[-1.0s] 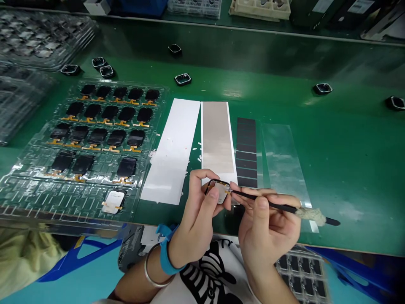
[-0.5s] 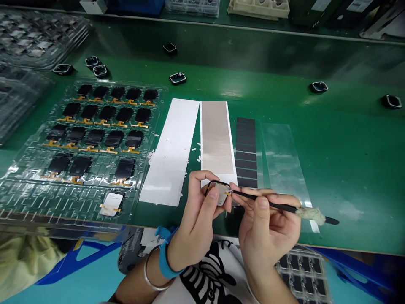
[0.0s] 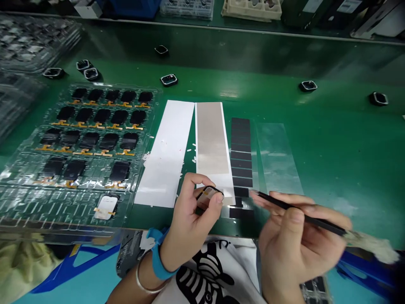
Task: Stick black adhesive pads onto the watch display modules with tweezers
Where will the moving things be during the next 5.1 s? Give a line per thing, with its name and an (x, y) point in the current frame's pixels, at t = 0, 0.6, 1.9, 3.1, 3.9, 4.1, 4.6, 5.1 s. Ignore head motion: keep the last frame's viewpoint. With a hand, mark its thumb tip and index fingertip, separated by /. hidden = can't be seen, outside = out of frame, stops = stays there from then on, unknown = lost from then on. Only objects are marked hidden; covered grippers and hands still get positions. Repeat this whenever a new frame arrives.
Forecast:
watch display module: (209, 198) (235, 208) (211, 201) (208, 188) stops
black tweezers with wrapped end: (310, 220) (301, 211) (331, 221) (273, 209) (273, 208) (272, 208) (272, 208) (276, 213)
left hand: (219, 192)/(213, 191) (235, 210)/(241, 208) (224, 197)/(236, 188) (213, 190)/(218, 157) stops
right hand: (289, 205)/(306, 211) (262, 212)/(270, 206) (286, 208)/(318, 214) (233, 198)/(258, 201) (235, 198)/(261, 200) (234, 197)/(257, 199) (234, 197)/(257, 199) (232, 199)/(261, 203)

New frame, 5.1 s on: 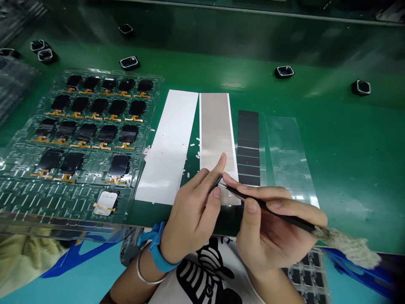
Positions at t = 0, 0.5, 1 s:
right hand: (240, 200)/(279, 209) (239, 201)/(272, 209) (239, 202)/(271, 209)

